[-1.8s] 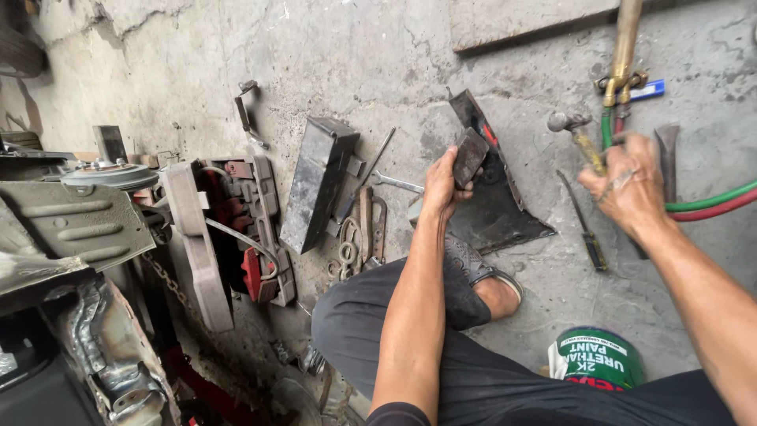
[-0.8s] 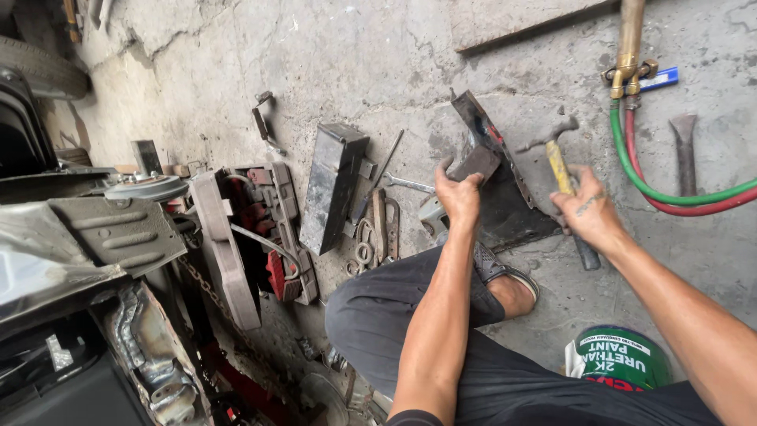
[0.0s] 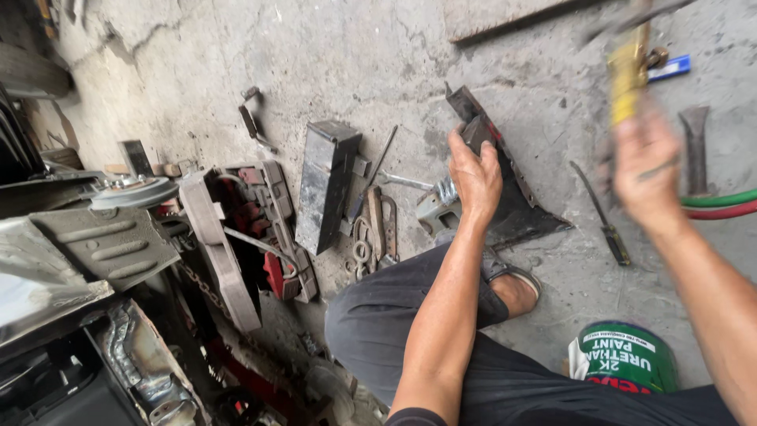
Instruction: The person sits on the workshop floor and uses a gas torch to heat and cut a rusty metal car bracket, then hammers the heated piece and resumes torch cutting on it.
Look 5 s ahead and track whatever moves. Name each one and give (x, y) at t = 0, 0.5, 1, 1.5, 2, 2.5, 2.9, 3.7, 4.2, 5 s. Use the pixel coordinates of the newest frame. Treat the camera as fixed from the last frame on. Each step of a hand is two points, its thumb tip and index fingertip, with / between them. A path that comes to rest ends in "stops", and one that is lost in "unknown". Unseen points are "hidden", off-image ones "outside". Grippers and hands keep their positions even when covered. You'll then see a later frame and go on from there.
yellow-handled hammer: (626, 104) (667, 66) (667, 74) (538, 164) (550, 167) (561, 151) (542, 183) (651, 95) (625, 104) (547, 145)
small steel dolly block: (474, 135) (476, 135) (468, 132) (463, 133) (465, 137) (462, 143) (459, 145) (471, 135) (457, 128) (454, 130)
left hand: (484, 143)/(463, 124) (484, 143)/(461, 125) (475, 138)/(453, 120) (472, 142)/(451, 121) (471, 145)/(451, 124) (469, 149)/(446, 132) (469, 150)/(450, 135) (475, 141)/(459, 127) (461, 134)/(447, 119) (458, 133)/(442, 119)
right hand: (614, 123)/(616, 96) (622, 113)/(627, 90) (615, 112)/(631, 79) (568, 151)/(571, 129) (547, 170)/(545, 147) (563, 162)/(567, 135) (541, 188)/(542, 165) (625, 121)/(632, 100) (616, 125)/(627, 92) (546, 154)/(550, 125)

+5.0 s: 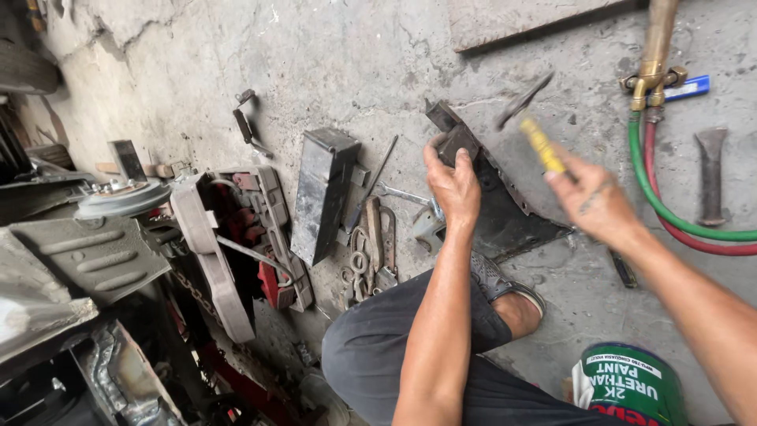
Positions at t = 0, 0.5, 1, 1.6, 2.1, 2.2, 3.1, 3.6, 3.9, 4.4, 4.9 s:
yellow-handled hammer: (552, 163) (564, 132) (586, 121) (506, 179) (511, 184) (521, 174) (520, 160) (568, 142) (575, 140) (604, 106) (637, 73)
small steel dolly block: (457, 146) (453, 145) (452, 144) (452, 146) (457, 145) (457, 144) (451, 149) (462, 149) (462, 149) (438, 131) (441, 135)
left hand: (460, 149)/(444, 134) (453, 146)/(440, 133) (454, 146)/(443, 132) (460, 149)/(448, 135) (464, 151)/(444, 131) (466, 149)/(443, 129) (459, 150)/(444, 133) (471, 152)/(455, 136) (469, 152)/(452, 135) (437, 133)/(423, 122) (445, 136)/(429, 121)
right hand: (551, 173)/(556, 143) (563, 150)/(570, 113) (572, 145)/(583, 114) (526, 177)/(539, 144) (516, 188)/(526, 157) (518, 195)/(524, 166) (523, 174)/(527, 147) (546, 170)/(552, 138) (549, 167)/(559, 133) (592, 134)/(607, 102) (549, 143)/(552, 113)

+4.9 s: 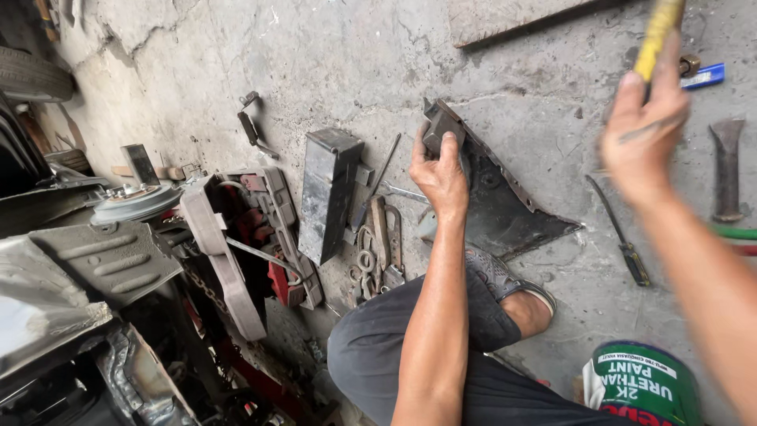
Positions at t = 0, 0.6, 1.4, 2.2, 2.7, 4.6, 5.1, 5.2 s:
yellow-handled hammer: (647, 62) (514, 157) (508, 157) (530, 154) (571, 170) stops
small steel dolly block: (442, 133) (444, 131) (443, 136) (451, 137) (443, 163) (422, 188) stops
brass gas torch with hoses: (671, 24) (671, 24) (671, 24) (671, 24) (636, 93) hidden outside outside
blue lighter: (703, 77) (703, 77) (703, 77) (703, 77) hidden (695, 224) outside outside
left hand: (446, 133)/(431, 119) (450, 135)/(431, 120) (451, 138)/(430, 122) (454, 140)/(435, 124) (439, 167)/(428, 165) (702, 213)/(703, 191) outside outside/(730, 411)
right hand: (555, 137)/(558, 106) (513, 170)/(519, 134) (508, 169)/(515, 131) (524, 165)/(528, 126) (655, 128)/(702, 101) outside outside outside

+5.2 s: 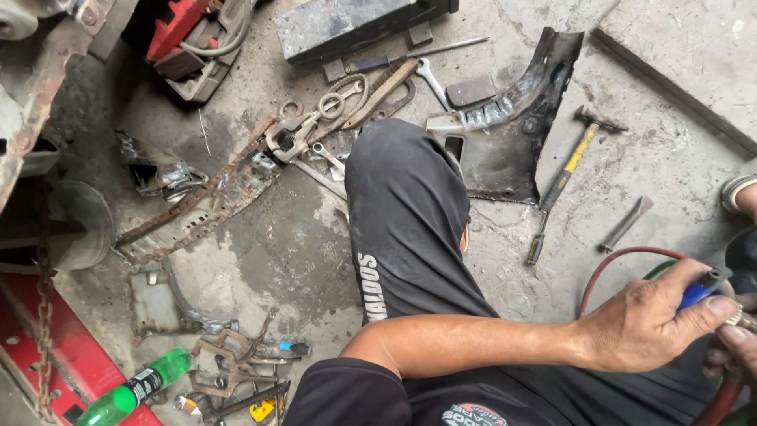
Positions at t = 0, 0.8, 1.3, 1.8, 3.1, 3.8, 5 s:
brass gas torch with hoses: (740, 319) (702, 270) (695, 271) (682, 273) (718, 252) (671, 189) (592, 160)
blue lighter: (700, 289) (589, 144) (592, 138) (584, 139) hidden (651, 200) (604, 179)
left hand: (720, 306)/(704, 286) (593, 130)/(599, 118) (582, 115)/(604, 123) (577, 108)/(596, 131) (644, 179)/(642, 199) (690, 209)/(688, 233) (632, 173)/(635, 201)
right hand: (723, 324)/(722, 320) (702, 343)/(707, 333) (706, 343)/(715, 329) (701, 346)/(715, 326) (702, 357)/(737, 322) (667, 295)/(682, 291) (610, 233)/(615, 189)

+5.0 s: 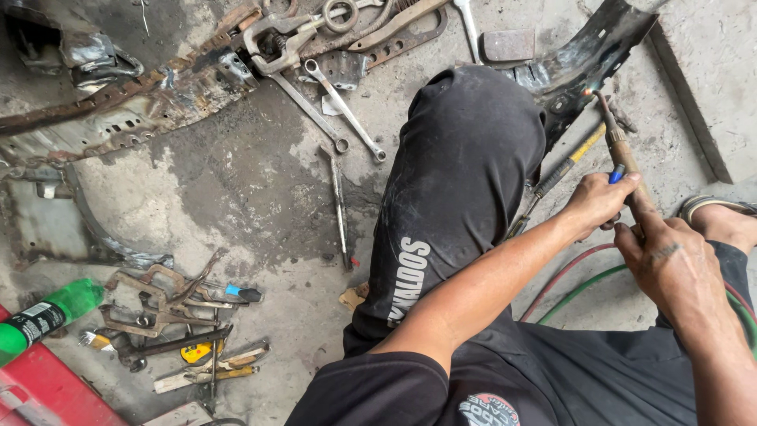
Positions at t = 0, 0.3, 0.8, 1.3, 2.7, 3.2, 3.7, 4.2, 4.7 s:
right hand: (620, 233)/(636, 191) (620, 235)/(634, 192) (629, 234)/(643, 192) (628, 232)/(641, 189) (626, 248)/(636, 192) stops

